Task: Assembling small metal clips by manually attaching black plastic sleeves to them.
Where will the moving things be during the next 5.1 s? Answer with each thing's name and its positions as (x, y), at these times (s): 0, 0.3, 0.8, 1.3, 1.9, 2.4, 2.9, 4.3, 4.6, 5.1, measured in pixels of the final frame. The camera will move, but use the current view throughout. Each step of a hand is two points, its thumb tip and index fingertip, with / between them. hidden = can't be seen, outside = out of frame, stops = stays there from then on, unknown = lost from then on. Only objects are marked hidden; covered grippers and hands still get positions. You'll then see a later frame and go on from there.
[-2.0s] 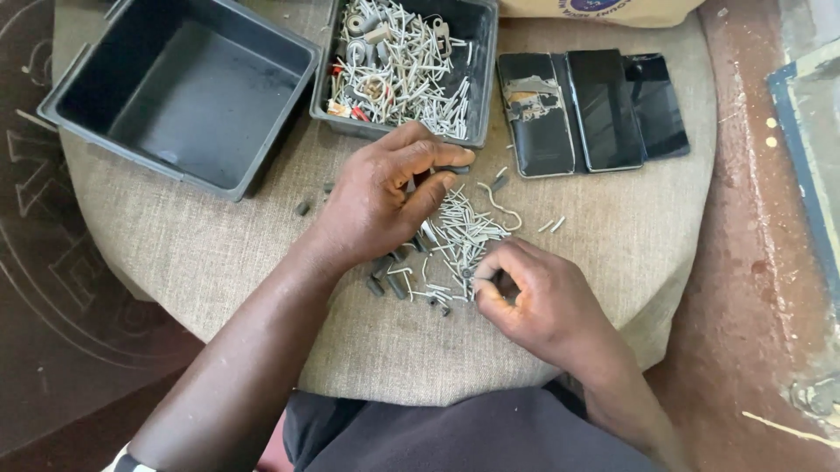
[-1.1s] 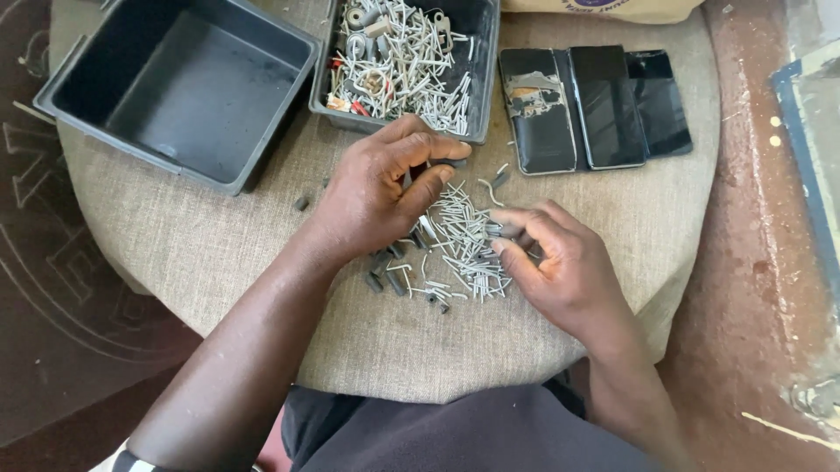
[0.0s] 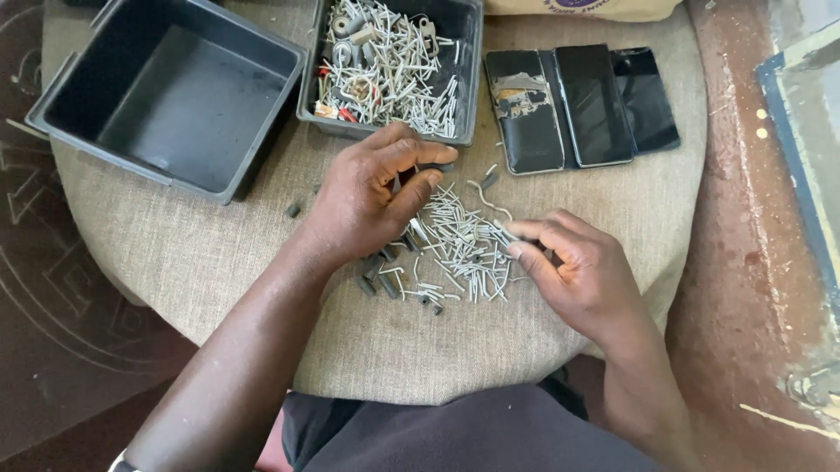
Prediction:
black plastic sleeve: (437, 168) (438, 166) (440, 170) (436, 170) (450, 181) (466, 192) (464, 201) (462, 192) (463, 194) (461, 185)
long bent metal wire clip: hidden hidden (517, 232) (472, 241) (500, 201) (491, 207) (480, 215) (486, 201) (482, 202) (488, 192)
left hand: (435, 171)/(451, 152) (436, 170)/(454, 150) (438, 174)/(456, 155) (437, 171)/(455, 155) (440, 181)/(460, 170) (453, 189)/(477, 181) (452, 198)/(474, 195) (453, 189)/(464, 181) (458, 190)/(468, 180) (451, 182)/(464, 171)
right hand: (519, 245)/(505, 227) (490, 247)/(477, 236) (524, 243)/(515, 231) (492, 246)/(483, 241) (521, 212)/(515, 213) (511, 213)/(495, 205) (505, 216)/(481, 205) (509, 207)/(487, 196) (499, 202)/(477, 182) (504, 209)/(494, 187)

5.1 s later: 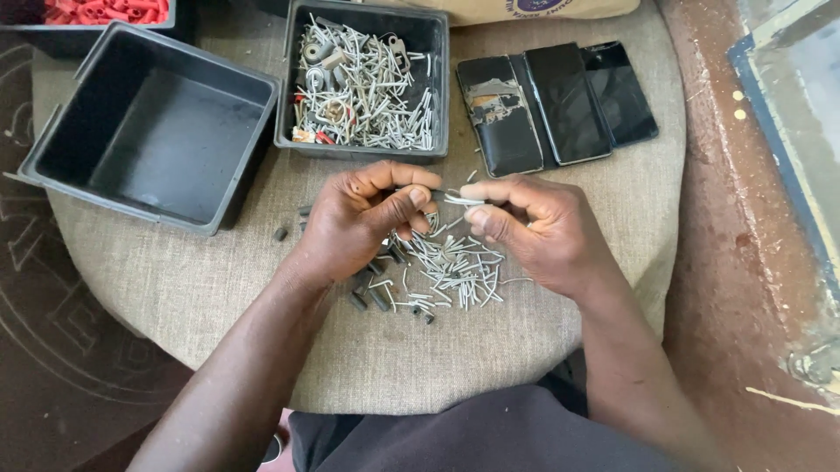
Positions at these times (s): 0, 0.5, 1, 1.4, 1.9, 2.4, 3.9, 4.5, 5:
black plastic sleeve: (436, 195) (432, 191) (430, 189) (428, 185) (434, 187) (430, 181) (431, 176) (439, 190) (442, 192)
long bent metal wire clip: (462, 201) (458, 194) (458, 192) (451, 183) (455, 186) (452, 173) (452, 168) (459, 186) (459, 188)
short metal wire pin: hidden hidden (471, 217) (462, 201) (455, 191) (449, 182) (449, 177) (458, 193) (458, 196)
left hand: (425, 194)/(438, 181) (424, 193)/(434, 176) (419, 186)/(429, 172) (416, 178)/(430, 168) (419, 182)/(431, 173) (415, 179)/(426, 167) (414, 173)/(424, 161) (422, 180)/(437, 172) (428, 187)/(439, 175)
right hand: (477, 216)/(467, 195) (471, 212)/(460, 204) (486, 227)/(481, 220) (480, 202)/(469, 197) (464, 192)/(458, 182) (458, 179)/(457, 183) (459, 177)/(458, 171) (469, 192)/(476, 198) (476, 198)/(481, 206)

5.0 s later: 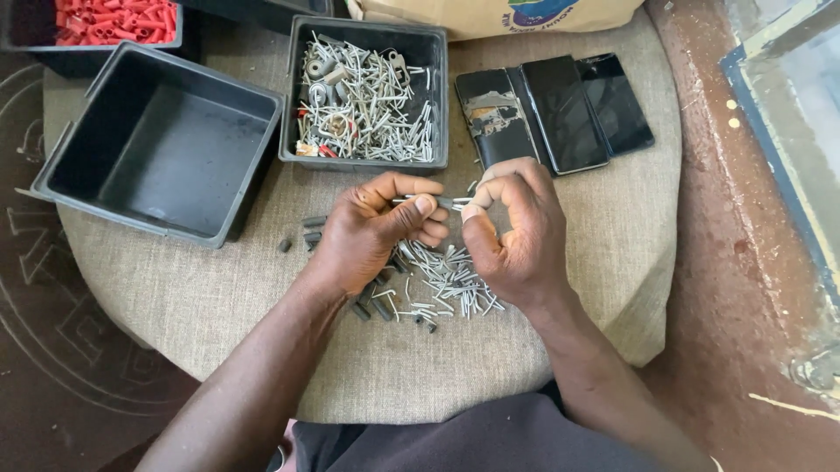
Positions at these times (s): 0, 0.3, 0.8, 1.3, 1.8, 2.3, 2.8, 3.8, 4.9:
short metal wire pin: (459, 207) (457, 207) (459, 204) (482, 203) (483, 197) (471, 202) (461, 200) (455, 205) hidden
left hand: (430, 199)/(441, 187) (428, 198)/(439, 188) (429, 198)/(439, 192) (424, 192)/(437, 194) (418, 183)/(433, 194) (421, 184)/(435, 198) (421, 183)/(429, 195) (424, 192)/(428, 203) (429, 198)/(430, 208)
right hand: (477, 209)/(482, 218) (474, 209)/(480, 218) (473, 210)/(476, 216) (500, 209)/(500, 217) (500, 205)/(500, 212) (477, 205)/(478, 214) (481, 203)/(485, 208) (474, 204)/(479, 214) (447, 217)/(443, 203)

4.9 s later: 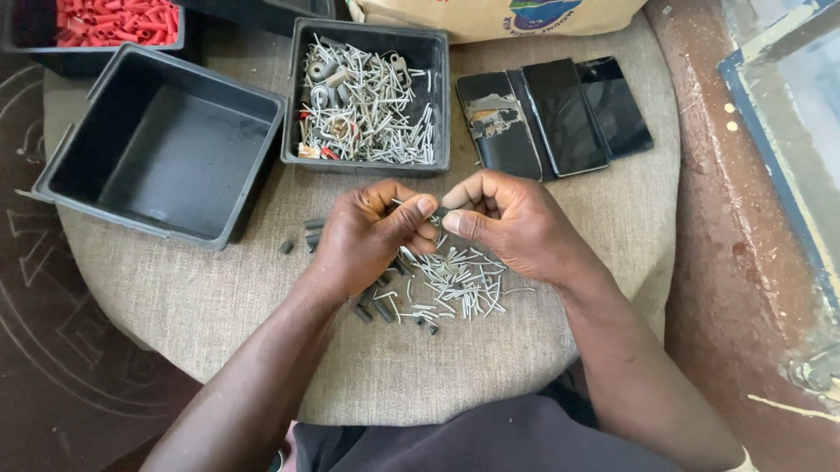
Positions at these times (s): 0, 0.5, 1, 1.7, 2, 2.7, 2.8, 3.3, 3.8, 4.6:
black plastic sleeve: (441, 211) (436, 209) (420, 196) (410, 187) (409, 189) (414, 194) (414, 192) (421, 198) (420, 187) (430, 205)
long bent metal wire clip: hidden hidden (441, 200) (432, 193) (430, 193) (439, 194) (438, 191) (436, 196) (438, 173) (430, 185)
short metal wire pin: hidden hidden (438, 204) (427, 194) (425, 191) (434, 198) (434, 196) (434, 200) (433, 179) hidden
short metal wire pin: hidden hidden hidden hidden hidden (447, 228) (445, 226) (436, 202) (461, 201) (443, 208)
left hand: (429, 200)/(431, 211) (425, 198)/(427, 208) (410, 183)/(413, 196) (400, 178)/(401, 182) (399, 182)/(403, 174) (402, 178)/(410, 182) (401, 177)/(412, 181) (410, 185)/(420, 188) (409, 190)/(424, 181) (428, 215)/(441, 203)
right hand: (447, 219)/(444, 205) (450, 222)/(444, 222) (457, 219)/(449, 216) (439, 257)/(440, 259) (434, 269)/(431, 265) (461, 231)/(455, 234) (459, 227)/(451, 228) (452, 200)/(441, 205) (480, 210)/(452, 192) (460, 210)/(436, 180)

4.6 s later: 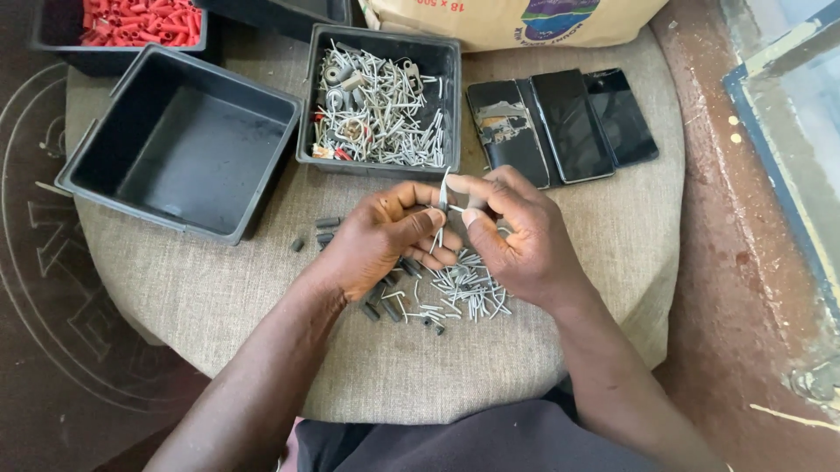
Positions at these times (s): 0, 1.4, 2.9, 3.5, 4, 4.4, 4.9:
long bent metal wire clip: (444, 186) (453, 185) (447, 188) (444, 186) (447, 183) (457, 190) (464, 200)
short metal wire pin: (457, 208) (464, 199) (454, 195) (450, 197) (470, 196) (463, 199) (465, 205)
right hand: (473, 211)/(450, 181) (483, 199)/(471, 191) (464, 198)/(454, 193) (457, 196)/(449, 191) (483, 199)/(473, 188) (482, 199)/(462, 194) (485, 206)/(476, 176)

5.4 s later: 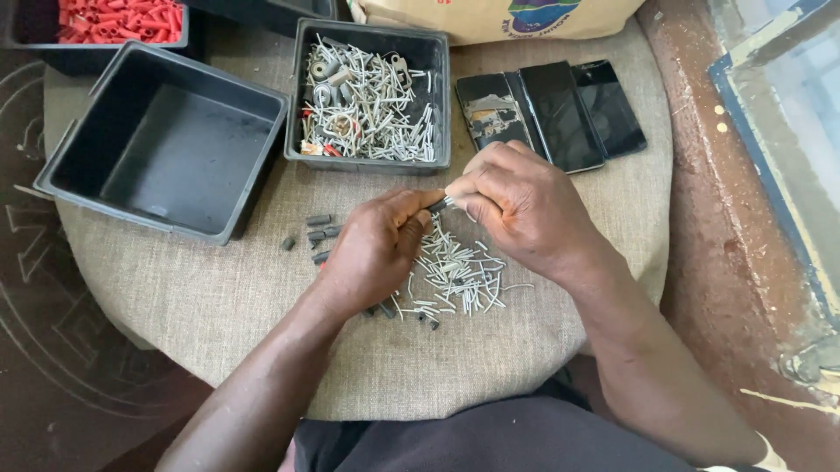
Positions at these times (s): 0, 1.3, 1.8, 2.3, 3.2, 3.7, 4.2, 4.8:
black plastic sleeve: (437, 206) (431, 195) (432, 196) (432, 196) (416, 195) (423, 202) stops
long bent metal wire clip: (450, 201) (447, 179) (446, 181) (446, 179) (434, 180) (443, 188) stops
short metal wire pin: (451, 202) (448, 184) (445, 191) (445, 191) (431, 191) (437, 200) hidden hidden
left hand: (421, 211)/(442, 195) (419, 205)/(437, 179) (418, 208)/(435, 185) (419, 207)/(437, 185) (405, 204)/(426, 187) (411, 206)/(429, 191) stops
right hand: (455, 193)/(453, 199) (451, 187)/(461, 171) (452, 196)/(453, 184) (452, 198)/(459, 176) (464, 233)/(456, 224) (452, 213)/(448, 199) (446, 211)/(439, 206) (496, 262)/(491, 262)

